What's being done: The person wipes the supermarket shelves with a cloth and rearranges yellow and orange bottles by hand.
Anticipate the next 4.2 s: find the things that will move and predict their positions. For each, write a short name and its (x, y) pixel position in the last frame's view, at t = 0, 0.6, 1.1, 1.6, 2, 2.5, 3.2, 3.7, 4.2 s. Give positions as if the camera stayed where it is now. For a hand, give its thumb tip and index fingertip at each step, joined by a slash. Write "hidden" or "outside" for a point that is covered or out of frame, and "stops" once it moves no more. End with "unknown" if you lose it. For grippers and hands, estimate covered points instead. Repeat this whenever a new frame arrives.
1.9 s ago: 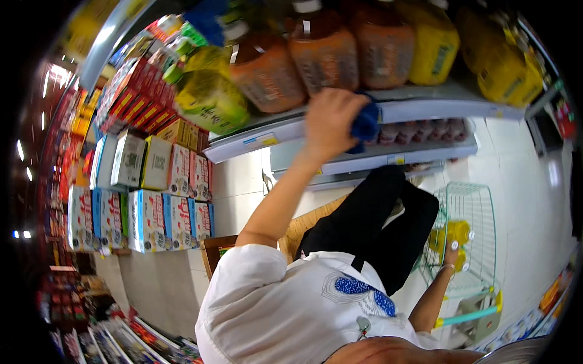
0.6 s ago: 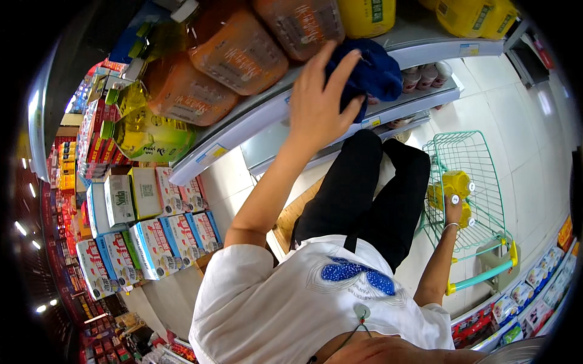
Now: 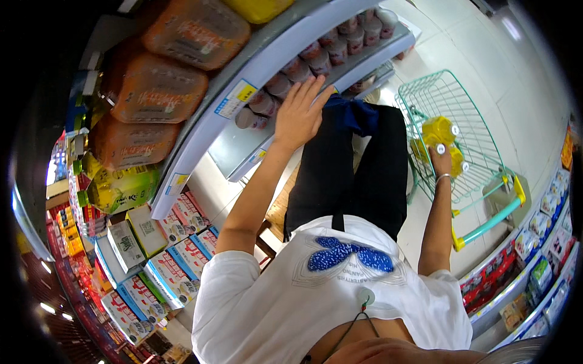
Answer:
blue cloth: (353, 115) (353, 115) (353, 115) (359, 128) (348, 136) (368, 123) (289, 143) (297, 191) (247, 174)
yellow juice bottle: (424, 148) (424, 148) (424, 148) (424, 148) (424, 148) (424, 148) (438, 140) (455, 149) (444, 173)
left hand: (318, 109)/(327, 86) (292, 194)/(290, 185) (353, 133)/(356, 127) (354, 125)/(351, 125) (339, 136)/(337, 134) (362, 121)/(360, 114) (235, 120)/(275, 86) (324, 152)/(333, 159) (248, 178)/(252, 189)
right hand: (429, 147)/(440, 143) (426, 144)/(439, 141) (433, 133)/(448, 131) (432, 121)/(442, 119) (434, 127)/(444, 116) (432, 128)/(442, 118) (430, 124)/(442, 119) (473, 143)/(475, 143) (491, 204)/(485, 177)

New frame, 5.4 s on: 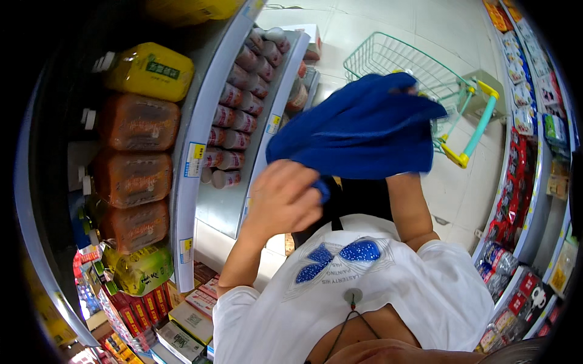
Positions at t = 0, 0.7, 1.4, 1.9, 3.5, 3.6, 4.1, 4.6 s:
blue cloth: (355, 132) (226, 150) (224, 148) stops
yellow juice bottle: hidden (157, 22) (150, 30) (143, 29) (125, 41) (125, 41) (125, 41) hidden
yellow juice bottle: (423, 106) (423, 106) (423, 106) (423, 106) (379, 46) (302, 17) (179, 19) (173, 25)
left hand: (311, 198)/(306, 192) (223, 156)/(213, 161) (228, 157)/(220, 163) (226, 155)/(218, 162) (224, 147)/(219, 154) stops
right hand: (387, 98)/(388, 82) outside (187, 40)/(177, 4) (175, 35)/(166, 19) (420, 40)/(427, 35) outside outside (198, 43)/(191, 6)

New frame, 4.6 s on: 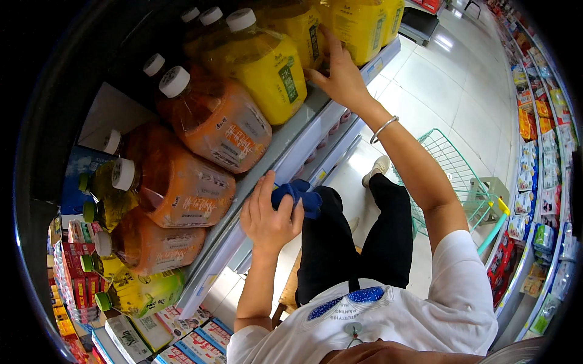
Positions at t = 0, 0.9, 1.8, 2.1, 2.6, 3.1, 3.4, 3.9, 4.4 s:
blue cloth: (298, 197) (300, 200) (300, 198) (301, 200) (365, 211) (371, 201) (405, 221) (356, 279) (353, 209)
yellow juice bottle: (299, 35) (273, 22) stops
yellow juice bottle: (440, 181) (440, 181) (436, 182) (434, 194) (456, 222) (413, 264) (396, 285) (393, 265) (411, 244)
left hand: (295, 198)/(285, 203) (288, 195)/(272, 203) (284, 191)/(270, 198) (286, 189)/(273, 194) (397, 235)/(390, 229) (364, 206)/(365, 199) (395, 231)/(398, 224) (346, 227)/(367, 224) (372, 258)/(354, 198)
right hand: (307, 71)/(324, 28) (391, 167)/(389, 162) (434, 182)/(440, 180) (434, 190)/(442, 191) (461, 225)/(466, 231) (415, 265)/(429, 259) (409, 259)/(418, 249) (410, 268)/(424, 252) (412, 250)/(429, 208)

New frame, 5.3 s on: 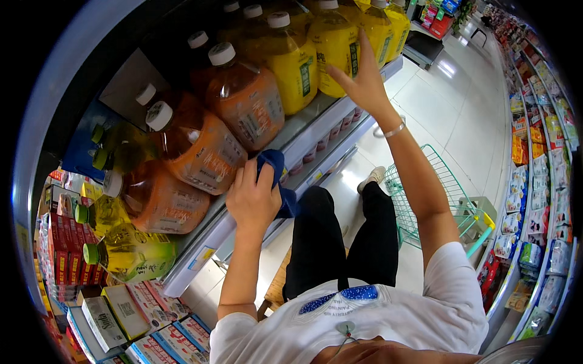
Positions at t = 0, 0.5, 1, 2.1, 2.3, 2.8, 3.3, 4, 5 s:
green wire shopping cart: (437, 200) (437, 200) (437, 200) (436, 204) (436, 204) (436, 203) (436, 204) (433, 204) (446, 222)
left hand: (269, 181)/(268, 169) (269, 180)/(269, 168) (266, 177)/(264, 170) (264, 167)/(256, 172) (266, 168)/(258, 172) (266, 167)/(259, 174) (265, 166)/(259, 174) (265, 166)/(258, 173) (268, 160)/(258, 159)
right hand: (327, 69)/(364, 32) (325, 82)/(354, 43) (357, 148)/(368, 125) (416, 216)/(421, 225) (416, 216)/(421, 224) (415, 216)/(421, 224) stops

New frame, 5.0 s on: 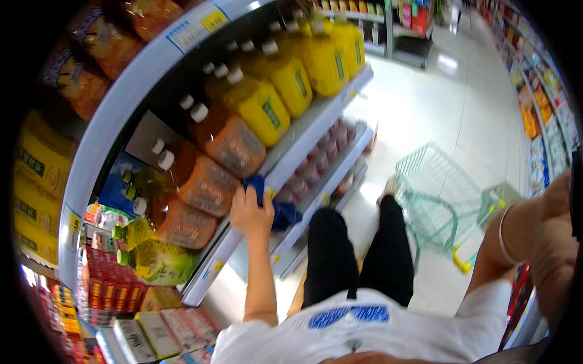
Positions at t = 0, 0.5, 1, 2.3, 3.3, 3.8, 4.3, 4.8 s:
blue cloth: (271, 206) (274, 212) (276, 219) (272, 205) (374, 157) (376, 180) (347, 226) (332, 236)
green wire shopping cart: (442, 202) (442, 202) (442, 202) (442, 202) (447, 198) (448, 197) (437, 190) (451, 197)
left hand: (259, 186)/(249, 186) (292, 203)/(280, 199) (266, 212)/(254, 209) (260, 192)/(254, 196) (376, 163)/(372, 157) (378, 182)/(374, 174) (352, 223)/(344, 212) (328, 234)/(324, 225)

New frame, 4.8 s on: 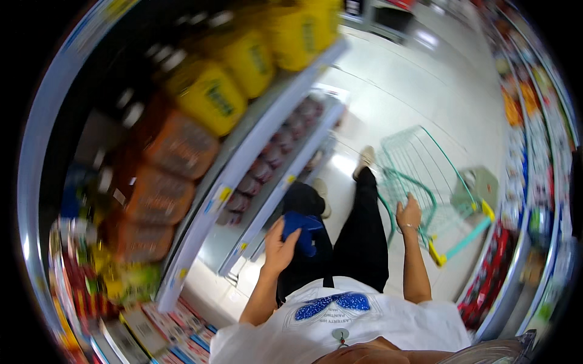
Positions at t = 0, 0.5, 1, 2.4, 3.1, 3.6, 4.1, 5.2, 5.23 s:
blue cloth: (302, 232) (312, 228) (292, 218) (271, 171) (266, 168) (264, 168) (265, 167) (238, 92) (245, 92)
green wire shopping cart: (428, 187) (425, 194) (431, 192) (428, 199) (429, 196) stops
left hand: (298, 230)/(293, 220) (305, 226)/(305, 217) (277, 208)/(272, 196) (252, 162)/(244, 154) (254, 161)/(244, 154) (255, 159)/(246, 153) (254, 159)/(245, 152) (211, 50)/(218, 40) (217, 50)/(226, 40)
right hand: (400, 203)/(410, 194) (402, 208)/(406, 214) (419, 211)/(423, 221) (400, 198)/(401, 204) (406, 198)/(409, 205) (407, 197)/(410, 204) (408, 198)/(410, 204) (400, 207)/(403, 206) (399, 207)/(402, 206)

